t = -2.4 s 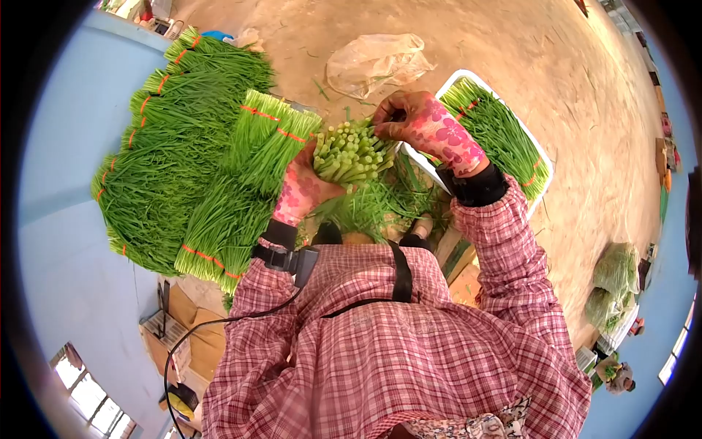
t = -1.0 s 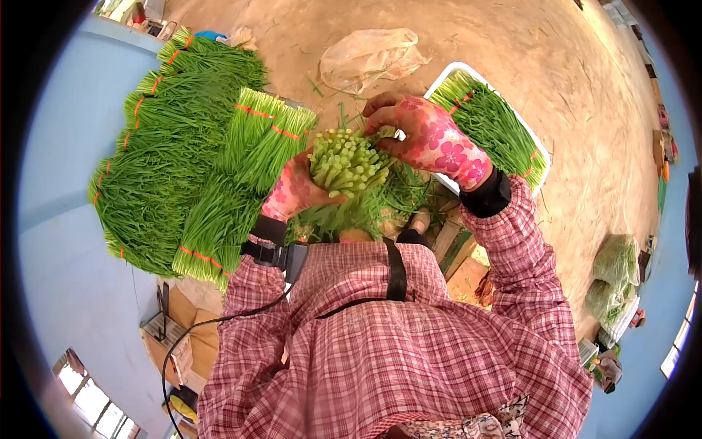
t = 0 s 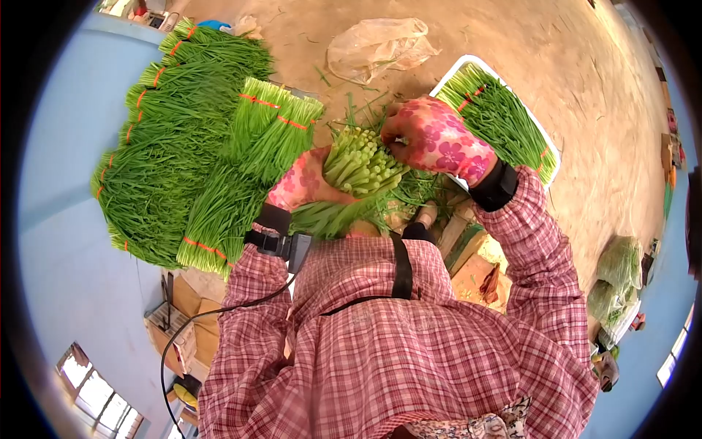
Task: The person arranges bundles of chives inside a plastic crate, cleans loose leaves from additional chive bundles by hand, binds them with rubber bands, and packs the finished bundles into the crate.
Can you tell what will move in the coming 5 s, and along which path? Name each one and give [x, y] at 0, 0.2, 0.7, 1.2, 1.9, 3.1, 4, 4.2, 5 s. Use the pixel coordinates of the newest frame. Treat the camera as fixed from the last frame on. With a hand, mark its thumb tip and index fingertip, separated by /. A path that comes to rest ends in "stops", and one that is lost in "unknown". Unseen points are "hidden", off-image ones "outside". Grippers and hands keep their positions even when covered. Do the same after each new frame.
chive bundle with orange band: [358, 173] [359, 175] [303, 166] [342, 122] [341, 121] [333, 118] [350, 130] [327, 125] [344, 112]
left hand: [357, 197]/[351, 154] [356, 203]/[350, 158] [314, 174]/[285, 134] [363, 130]/[333, 95] [367, 128]/[334, 98] [347, 134]/[319, 99] [355, 139]/[332, 98] [338, 142]/[310, 110] [353, 126]/[325, 90]
right hand: [398, 146]/[393, 140] [403, 145]/[398, 141] [524, 230]/[518, 215] [349, 100]/[351, 87] [350, 103]/[350, 90] [357, 123]/[360, 86] [363, 110]/[362, 99] [510, 93]/[501, 81] [356, 103]/[361, 92]

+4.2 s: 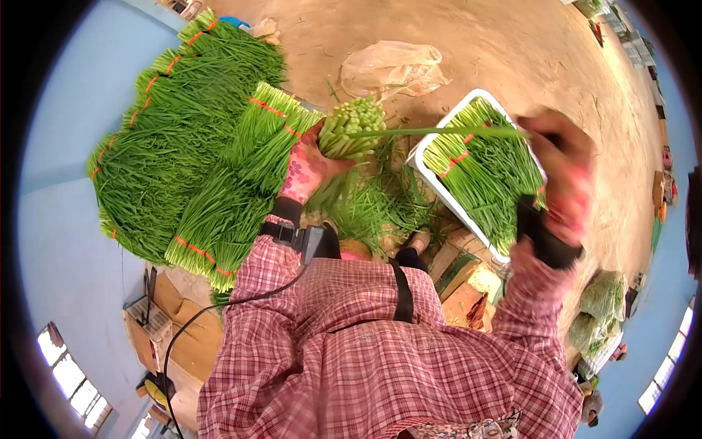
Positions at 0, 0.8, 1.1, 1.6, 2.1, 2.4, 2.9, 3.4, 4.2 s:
chive bundle with orange band: [349, 143] [368, 132] [348, 132] [368, 178] [385, 172] [391, 171] [393, 165] [349, 175] [402, 192]
left hand: [358, 161]/[333, 125] [375, 148]/[352, 108] [357, 151]/[339, 118] [360, 167]/[358, 126] [388, 140]/[379, 118] [401, 144]/[382, 118] [401, 148]/[386, 122] [324, 139]/[324, 120] [384, 167]/[392, 135]
right hand: [534, 140]/[528, 128] [390, 127]/[394, 117] [541, 126]/[534, 122] [386, 148]/[395, 117] [412, 135]/[426, 112] [415, 141]/[418, 146] [433, 150]/[441, 154] [512, 267]/[511, 260] [439, 154]/[446, 149]

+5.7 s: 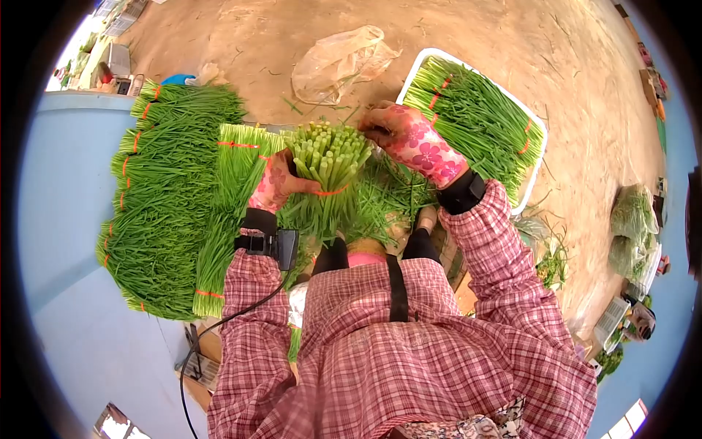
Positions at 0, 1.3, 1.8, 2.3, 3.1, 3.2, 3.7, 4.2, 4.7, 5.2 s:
chive bundle with orange band: [329, 176] [373, 186] [459, 160] [441, 90] [388, 91] [387, 88] [436, 73] [426, 107] [426, 110] [426, 116]
left hand: [319, 187]/[310, 153] [401, 164]/[389, 126] [428, 218]/[466, 207] [365, 211]/[369, 189] [385, 151]/[389, 150] [384, 146]/[394, 142] [403, 146]/[403, 131] [408, 152]/[387, 127] [412, 161]/[391, 126] [413, 158]/[392, 125]
right hand: [370, 136]/[361, 124] [387, 172]/[391, 144] [500, 174]/[451, 164] [441, 114]/[428, 110] [423, 125]/[413, 118] [422, 126]/[417, 121] [436, 125]/[421, 120] [419, 140]/[421, 127] [413, 153]/[418, 154] [433, 144]/[432, 147]

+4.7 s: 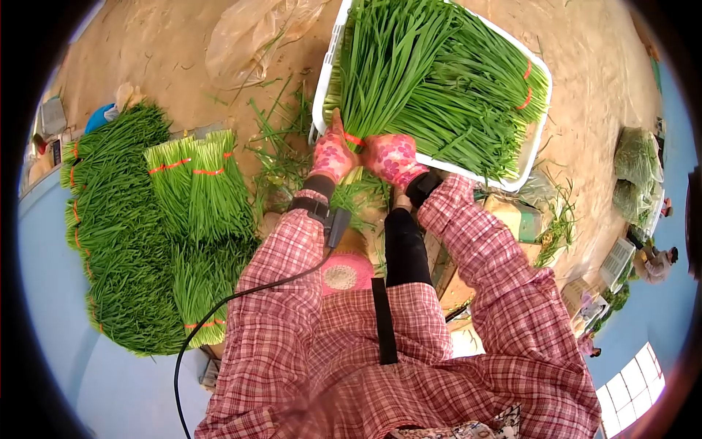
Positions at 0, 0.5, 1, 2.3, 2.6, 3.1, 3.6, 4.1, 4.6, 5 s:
chive bundle with orange band: [378, 77] [381, 83] [368, 90] [411, 95] [392, 130] [485, 108] [476, 91] [497, 106] stops
left hand: [368, 160]/[329, 110] [369, 154]/[329, 109] [356, 140]/[324, 109] [391, 166]/[366, 135] [375, 156]/[389, 148] [495, 124]/[496, 132] [532, 153]/[522, 147] [480, 132]/[499, 99] [478, 128]/[495, 97] [478, 127]/[494, 96]
right hand: [367, 150]/[375, 150] [397, 131]/[397, 131] [385, 151]/[382, 154] [413, 163]/[410, 155] [441, 213]/[432, 185] [533, 143]/[523, 111] [520, 132]/[526, 99] [512, 133]/[524, 107] [513, 127]/[521, 105] [509, 100]/[511, 100]

